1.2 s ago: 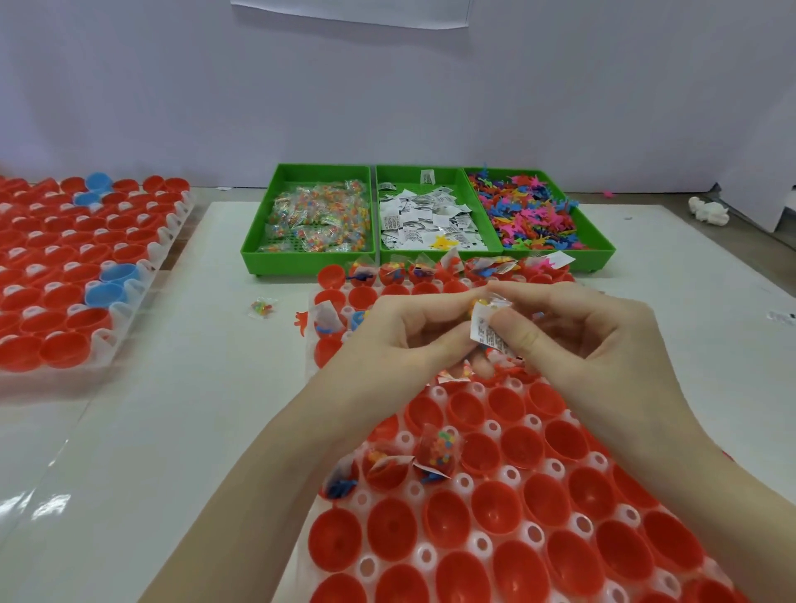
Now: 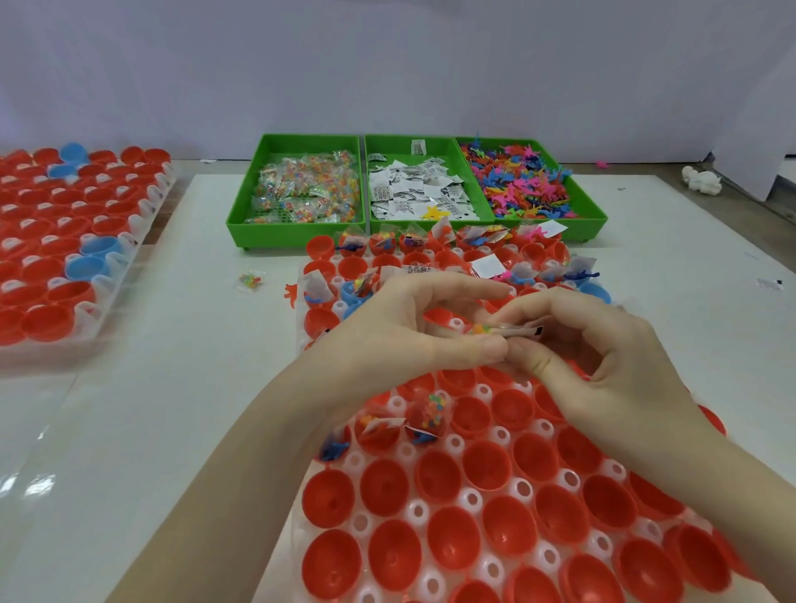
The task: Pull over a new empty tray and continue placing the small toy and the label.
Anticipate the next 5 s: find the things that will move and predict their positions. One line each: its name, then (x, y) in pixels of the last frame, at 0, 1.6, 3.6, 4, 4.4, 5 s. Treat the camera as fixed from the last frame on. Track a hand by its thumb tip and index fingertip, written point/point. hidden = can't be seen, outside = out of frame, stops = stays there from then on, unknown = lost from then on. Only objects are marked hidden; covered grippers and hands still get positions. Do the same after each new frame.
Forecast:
bundle of bead packet, label and light blue toy: (504, 331) (476, 410) stops
clear packet of colored beads: hidden hidden hidden (274, 205) (252, 178) (271, 166)
left hand: (515, 348)/(523, 289) (365, 219)/(381, 218) (319, 208)/(296, 216) (297, 208)/(274, 216) (238, 150)/(242, 160) (255, 141)/(259, 146)
right hand: (493, 344)/(487, 326) (499, 407)/(454, 385) (541, 201)/(537, 208) (532, 209)/(555, 212) (547, 192)/(560, 205) (543, 189)/(551, 188)

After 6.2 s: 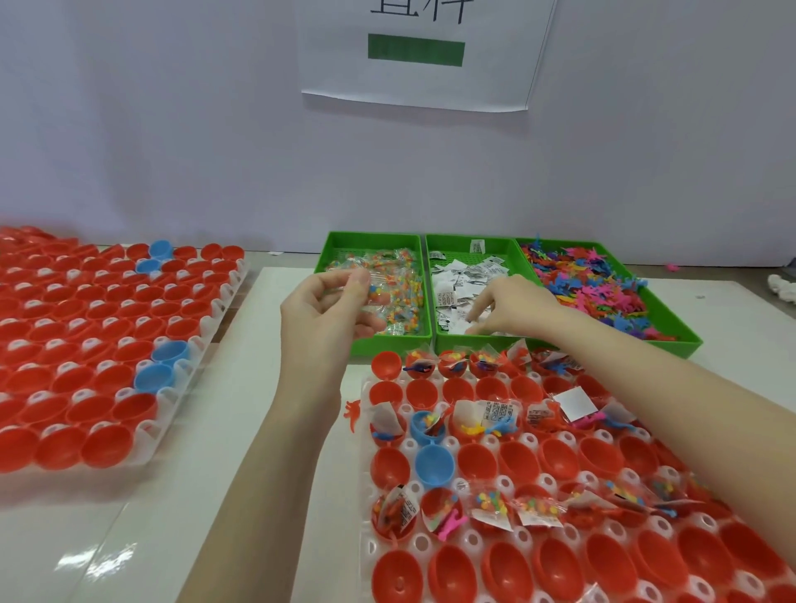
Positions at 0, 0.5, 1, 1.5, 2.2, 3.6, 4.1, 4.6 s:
bundle of bead packet, label and light blue toy: outside outside outside outside outside outside outside (566, 584)
clear packet of colored beads: (369, 291) (438, 305) (577, 351) (643, 390) (653, 488) hidden outside outside
dark blue plastic toy: hidden hidden hidden (686, 398) (664, 505) hidden outside outside
small white paper label: (474, 320) (493, 273) (601, 354) (668, 400) (669, 514) hidden hidden hidden
left hand: (364, 267)/(366, 273) (439, 288)/(445, 303) (607, 349)/(629, 357) (680, 390)/(702, 395) (692, 487)/(692, 524) (526, 314)/(537, 324) (517, 311)/(527, 319) unknown
right hand: (461, 329)/(462, 318) (490, 254)/(489, 264) (665, 294)/(608, 302) (766, 407)/(747, 268) (681, 499)/(692, 494) unknown

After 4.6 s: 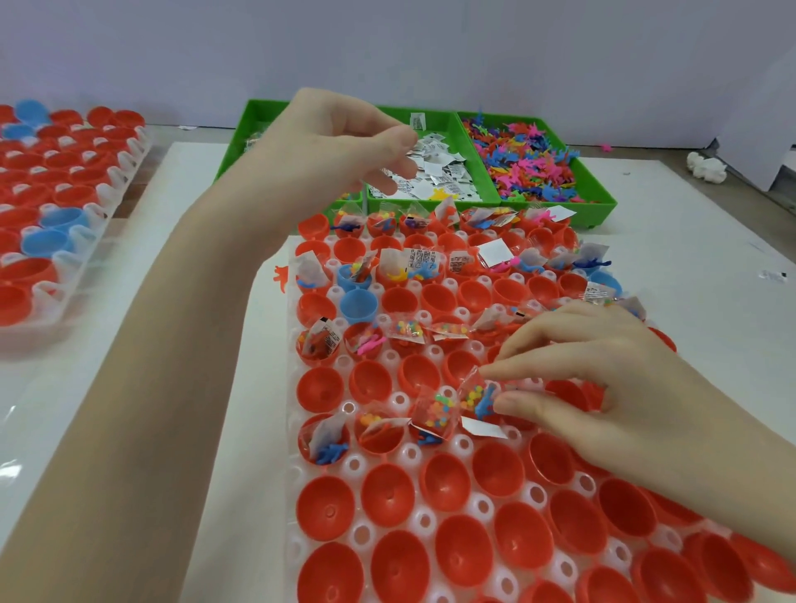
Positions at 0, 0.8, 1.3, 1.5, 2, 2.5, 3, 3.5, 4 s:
clear packet of colored beads: hidden hidden hidden hidden (292, 183) (275, 167) (261, 139) (270, 141) (245, 136)
small white paper label: hidden hidden hidden hidden hidden hidden hidden (432, 171) (439, 117)

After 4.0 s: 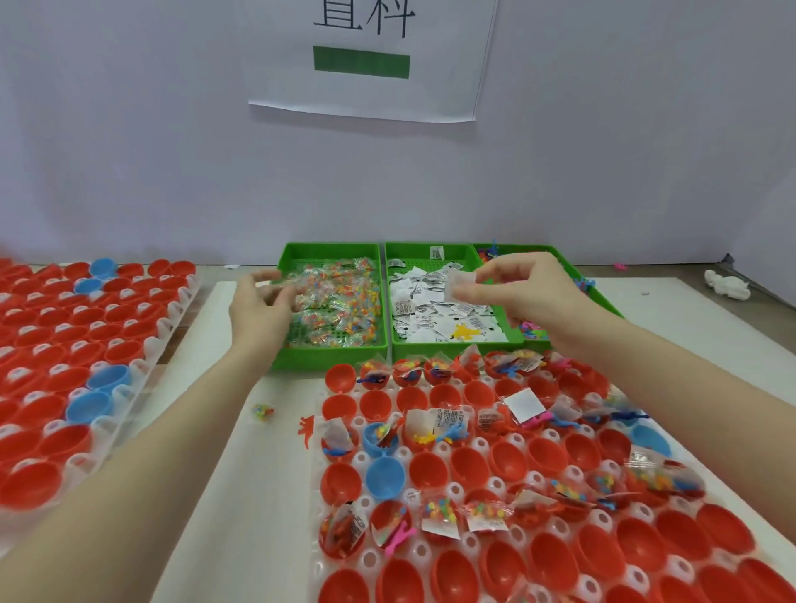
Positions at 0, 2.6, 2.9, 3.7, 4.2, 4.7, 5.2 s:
clear packet of colored beads: (281, 286) hidden hidden (627, 586) (609, 602) outside outside
small white paper label: (460, 286) hidden hidden (566, 522) (564, 552) (584, 587) (584, 587)
clear packet of colored beads: hidden hidden hidden hidden hidden (327, 320) (279, 288)

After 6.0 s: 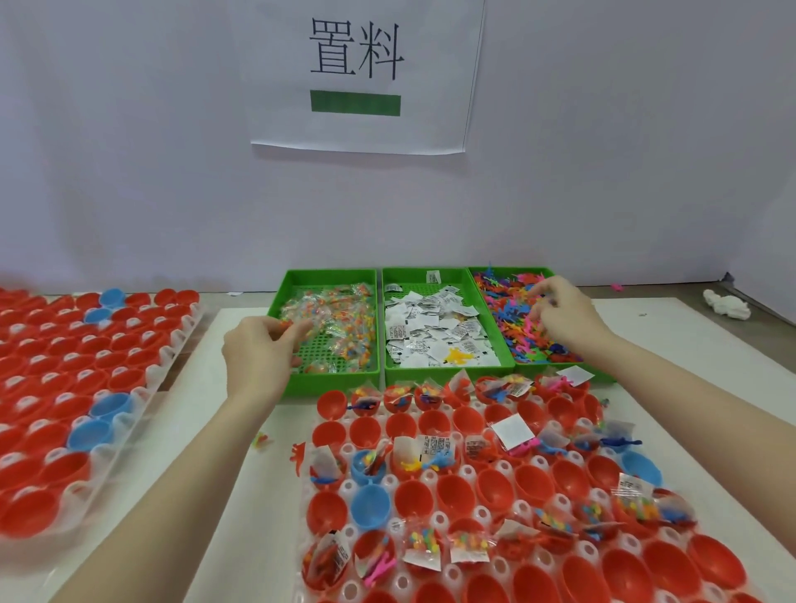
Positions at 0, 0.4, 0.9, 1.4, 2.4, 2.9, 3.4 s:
clear packet of colored beads: (302, 326) (288, 316) (351, 337) (440, 360) hidden hidden (669, 513)
blue plastic dinosaur toy: (542, 302) (543, 308) (546, 320) (550, 342) hidden hidden (700, 519)
small white paper label: hidden (433, 350) (426, 296) (463, 361) hidden hidden (685, 516)
left hand: (310, 316)/(301, 338) (273, 295)/(299, 310) (359, 327)/(366, 338) (442, 336)/(471, 364) unknown
right hand: (542, 309)/(524, 296) (428, 355)/(445, 344) (415, 286)/(431, 292) (450, 353)/(464, 352) unknown

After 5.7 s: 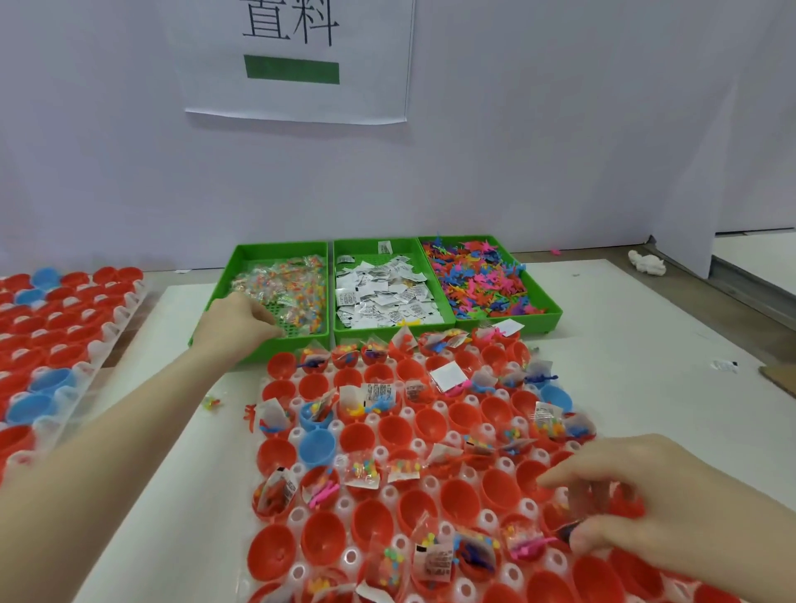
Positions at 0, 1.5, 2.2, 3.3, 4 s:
clear packet of colored beads: (274, 318) (236, 284) (243, 285) (252, 291) (256, 290)
small blue plastic toy: hidden (509, 278) hidden (397, 298) (405, 296)
left hand: (284, 325)/(275, 321) (236, 283)/(245, 288) (252, 281)/(256, 291) (265, 283)/(271, 294) (272, 282)/(277, 295)

